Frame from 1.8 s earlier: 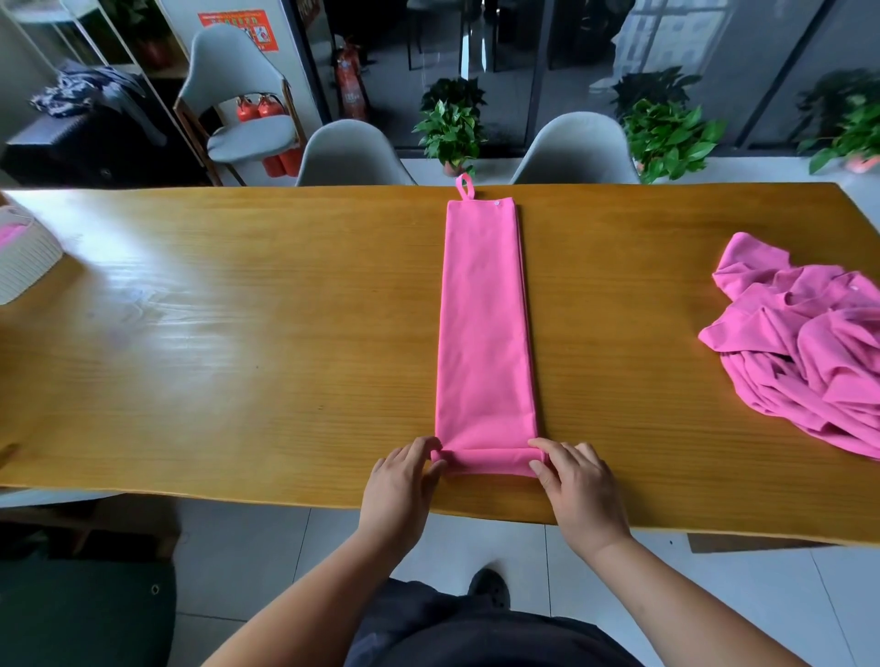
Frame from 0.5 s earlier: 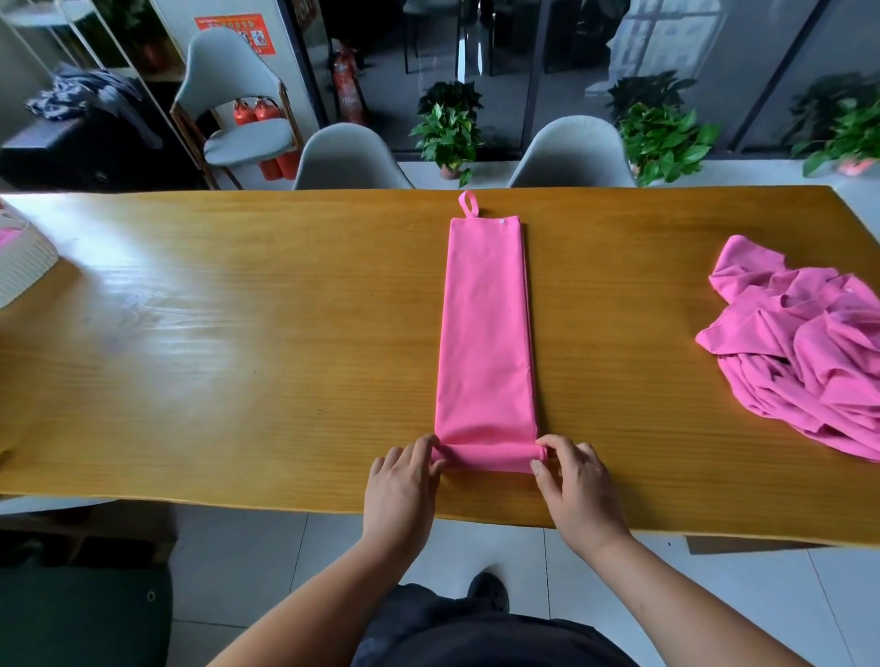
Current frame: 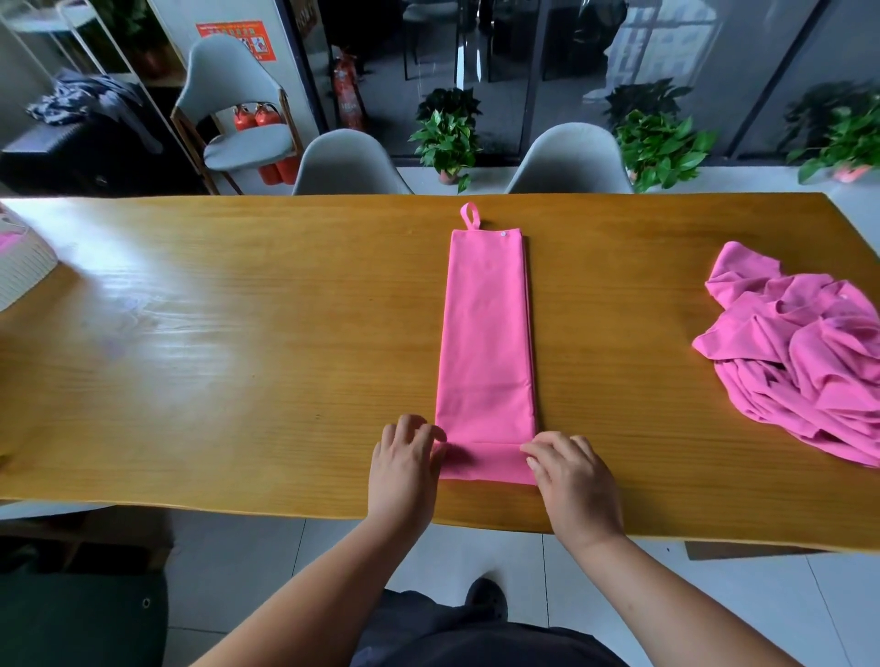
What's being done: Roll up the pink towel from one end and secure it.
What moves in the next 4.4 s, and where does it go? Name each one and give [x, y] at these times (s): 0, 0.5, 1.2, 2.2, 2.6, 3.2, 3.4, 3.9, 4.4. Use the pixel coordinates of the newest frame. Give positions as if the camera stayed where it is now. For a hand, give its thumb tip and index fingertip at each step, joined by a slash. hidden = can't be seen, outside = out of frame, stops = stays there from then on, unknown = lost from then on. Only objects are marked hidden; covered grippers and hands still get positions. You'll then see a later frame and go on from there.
pink towel with hanging loop: [485, 355] [486, 353] [491, 359] [496, 359] [494, 371] [496, 375] [496, 374] [497, 376] [497, 389]
left hand: [441, 449]/[440, 441] [443, 473]/[446, 438] [440, 451]/[436, 447] [458, 457]/[459, 423] [461, 452]/[453, 439] [456, 431]/[455, 436] [465, 457]/[456, 427] [460, 460]/[451, 422] [462, 450]/[450, 437]
right hand: [537, 464]/[530, 449] [529, 482]/[528, 441] [535, 459]/[540, 443] [527, 474]/[533, 433] [536, 455]/[541, 432] [540, 442]/[538, 440] [526, 463]/[538, 429] [530, 458]/[538, 423] [536, 440]/[541, 435]

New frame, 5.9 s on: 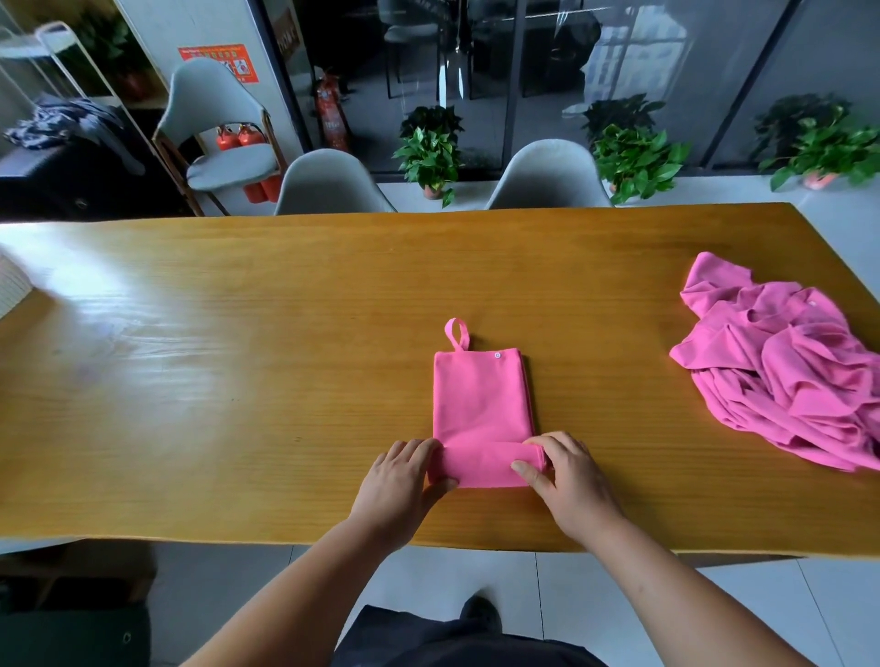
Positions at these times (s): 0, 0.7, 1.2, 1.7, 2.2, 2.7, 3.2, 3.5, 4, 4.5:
pink towel with hanging loop: [483, 419] [486, 427] [486, 425] [485, 440] [481, 449] [486, 449] [473, 442] [456, 440] [357, 442] [133, 474]
left hand: [455, 477]/[439, 442] [450, 442]/[439, 431] [455, 483]/[444, 422] [457, 478]/[439, 429] [456, 453]/[438, 434] [465, 470]/[454, 422] [465, 433]/[426, 405] [453, 417]/[442, 456] [373, 419]/[369, 432] [121, 439]/[180, 453]
right hand: [517, 458]/[526, 443] [514, 465]/[522, 448] [517, 473]/[527, 421] [518, 460]/[526, 437] [512, 455]/[519, 436] [499, 460]/[508, 434] [483, 475]/[484, 416] [453, 469]/[473, 423] [393, 441]/[380, 420] [195, 424]/[188, 408]

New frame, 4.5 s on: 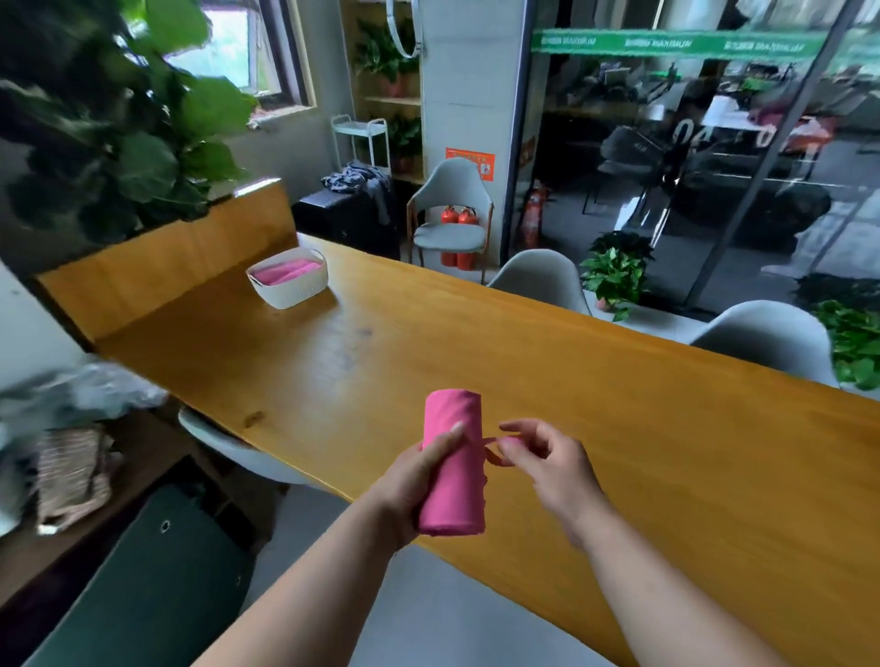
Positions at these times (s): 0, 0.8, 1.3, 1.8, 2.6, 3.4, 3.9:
pink towel with hanging loop: [454, 462] [287, 468] [217, 444] [250, 370] [232, 283] [252, 276] [283, 274]
left hand: [471, 435]/[475, 461] [291, 483]/[281, 449] [230, 413]/[203, 420] [257, 349]/[248, 348] [217, 263]/[229, 276] [230, 247]/[239, 262] [262, 258]/[266, 271]
right hand: [505, 446]/[502, 431] [281, 404]/[263, 387] [241, 402]/[226, 389] [254, 341]/[248, 330] [263, 306]/[268, 297] [260, 264]/[249, 279] [269, 252]/[280, 270]

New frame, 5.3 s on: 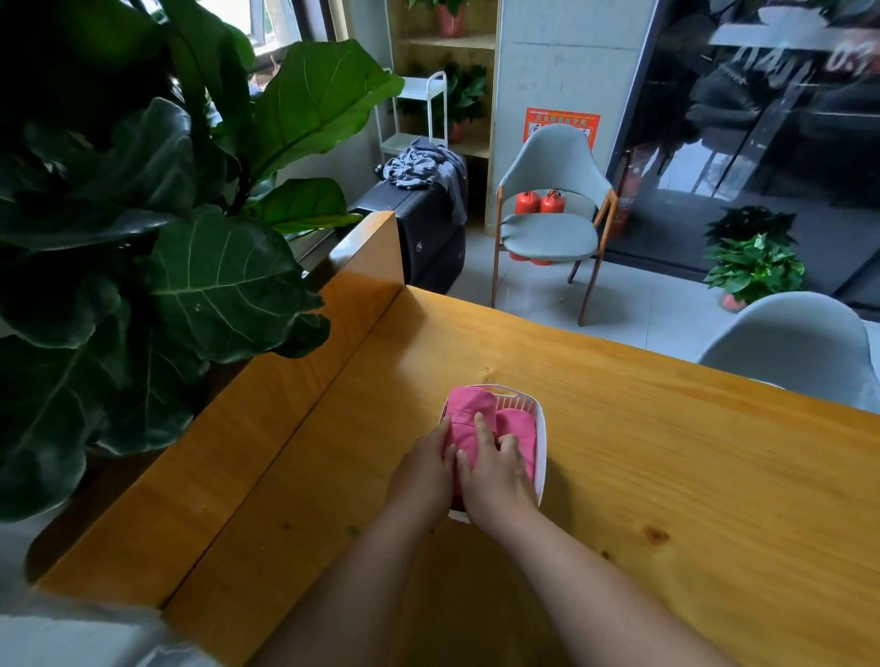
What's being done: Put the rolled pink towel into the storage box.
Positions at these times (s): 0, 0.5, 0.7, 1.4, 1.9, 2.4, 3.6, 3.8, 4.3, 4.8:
pink towel with hanging loop: [469, 429] [472, 436] [474, 444] [472, 450] [472, 450] hidden hidden hidden hidden hidden
left hand: [452, 438]/[451, 413] [453, 447]/[452, 424] [454, 466]/[455, 433] outside/[722, 575] outside unknown
right hand: [461, 444]/[483, 410] [482, 450]/[482, 423] [502, 463]/[497, 433] outside/[816, 608] outside unknown

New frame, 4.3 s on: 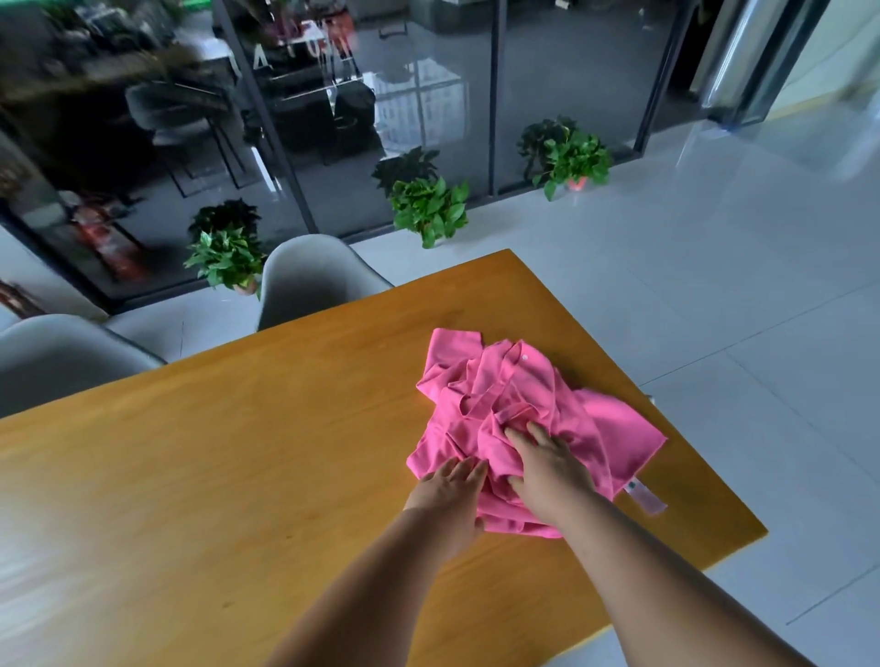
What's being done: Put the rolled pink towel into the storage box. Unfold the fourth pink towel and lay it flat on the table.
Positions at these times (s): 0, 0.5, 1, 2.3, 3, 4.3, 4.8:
pink towel with white tag: [518, 430] [450, 465] [282, 538] [281, 549] [272, 560] [282, 520] [300, 469]
left hand: [489, 516]/[485, 451] [393, 541]/[398, 485] [192, 581]/[211, 554] [227, 507]/[201, 482] [112, 541]/[134, 521] [244, 467]/[221, 484] [287, 444]/[264, 413]
right hand: [508, 474]/[507, 418] [418, 515]/[431, 462] [208, 616]/[255, 568] [279, 506]/[282, 467] [303, 506]/[309, 484] [338, 302]/[343, 304] [342, 364]/[357, 311]

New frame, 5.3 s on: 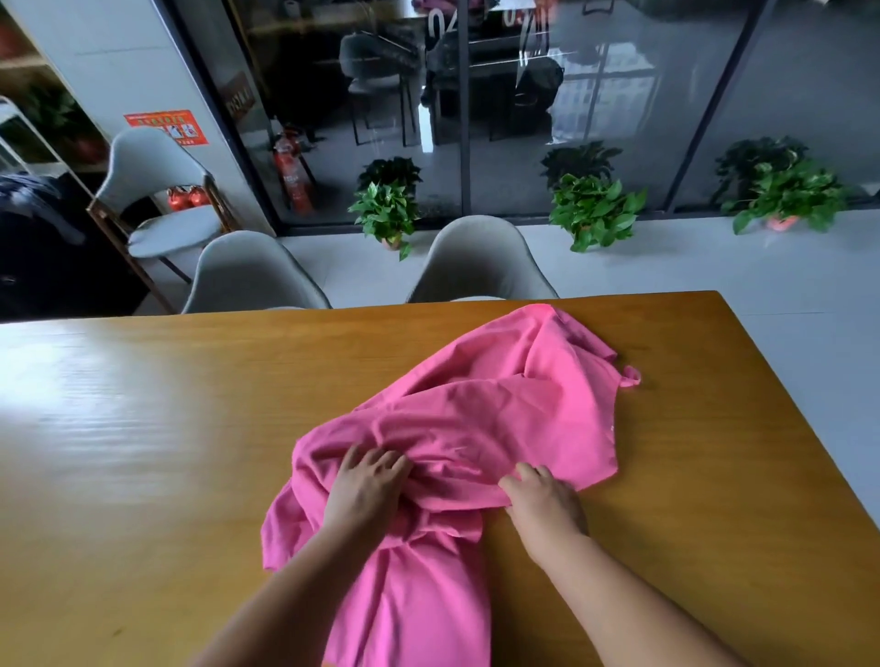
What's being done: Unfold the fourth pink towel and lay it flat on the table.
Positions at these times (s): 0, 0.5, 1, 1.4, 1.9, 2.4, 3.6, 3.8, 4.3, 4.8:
pink towel with white tag: [440, 454] [424, 454] [392, 464] [386, 454] [391, 464] [412, 479] [365, 527] [347, 532] [351, 572] [296, 553]
left hand: [400, 490]/[402, 481] [402, 605]/[411, 561] [326, 537]/[333, 501] [427, 493]/[425, 482] [491, 521]/[485, 469] [503, 546]/[498, 487] [446, 516]/[458, 467] [445, 501]/[418, 450] [353, 402]/[353, 410] [477, 634]/[486, 599]
right hand: [514, 503]/[506, 486] [527, 483]/[515, 481] [492, 514]/[478, 481] [490, 490]/[510, 480] [558, 531]/[557, 530] [572, 495]/[592, 498] [515, 544]/[485, 511] [574, 519]/[550, 488] [543, 481]/[533, 479] [480, 462]/[492, 474]

